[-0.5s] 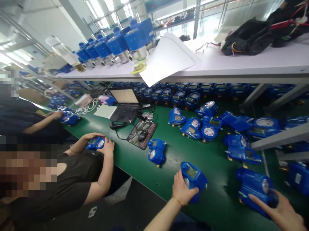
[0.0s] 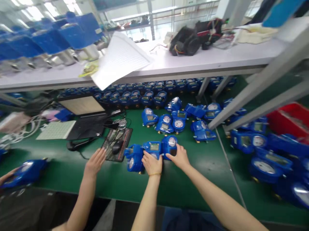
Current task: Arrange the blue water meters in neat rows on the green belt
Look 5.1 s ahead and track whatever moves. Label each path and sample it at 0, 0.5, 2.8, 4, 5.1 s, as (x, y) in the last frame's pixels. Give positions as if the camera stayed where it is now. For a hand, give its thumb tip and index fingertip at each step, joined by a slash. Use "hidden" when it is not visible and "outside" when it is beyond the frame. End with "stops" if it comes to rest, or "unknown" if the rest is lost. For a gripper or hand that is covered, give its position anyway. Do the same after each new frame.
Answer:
blue water meter: hidden hidden outside (208, 183) hidden
blue water meter: hidden hidden outside (279, 195) hidden
left hand: (159, 154)/(146, 151) (189, 152)/(183, 145) (231, 162)/(227, 154) (215, 196)/(200, 188) (267, 160)/(248, 145)
right hand: (167, 154)/(174, 144) (278, 174)/(290, 176) outside (271, 200)/(251, 181) outside

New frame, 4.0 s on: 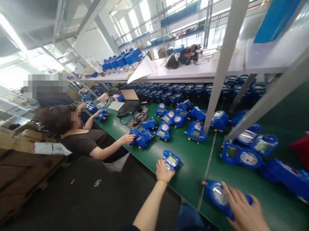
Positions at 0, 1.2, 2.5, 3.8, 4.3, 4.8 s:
blue water meter: outside outside (189, 149) hidden hidden hidden
blue water meter: outside outside (238, 202) hidden hidden hidden
blue water meter: hidden outside outside outside outside (245, 192)
left hand: (172, 171)/(166, 162) (226, 165)/(218, 149) (193, 157)/(182, 149) outside outside (252, 218)/(227, 193)
right hand: (221, 204)/(208, 178) outside (255, 225)/(243, 196) unknown

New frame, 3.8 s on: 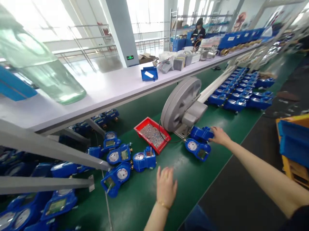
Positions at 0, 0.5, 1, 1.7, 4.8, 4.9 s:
blue water meter: (198, 149) (207, 158) outside outside hidden hidden
blue water meter: (202, 134) hidden hidden outside hidden hidden
left hand: (171, 179)/(172, 168) (199, 157)/(199, 153) outside (75, 227)/outside unknown

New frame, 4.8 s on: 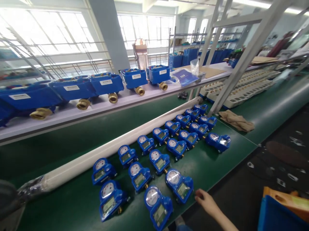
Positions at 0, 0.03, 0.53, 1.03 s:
right hand: (198, 195)/(197, 195) (199, 192)/(198, 192) (174, 133)/(177, 121) (175, 130)/(172, 120)

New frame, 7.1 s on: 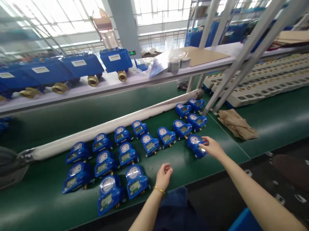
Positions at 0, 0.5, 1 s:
blue water meter: (182, 128) (179, 127) (169, 116)
left hand: (174, 169)/(171, 166) (171, 154)/(170, 153) (161, 145)/(163, 145)
right hand: (200, 145)/(202, 139) (181, 132)/(182, 122) (168, 120)/(172, 113)

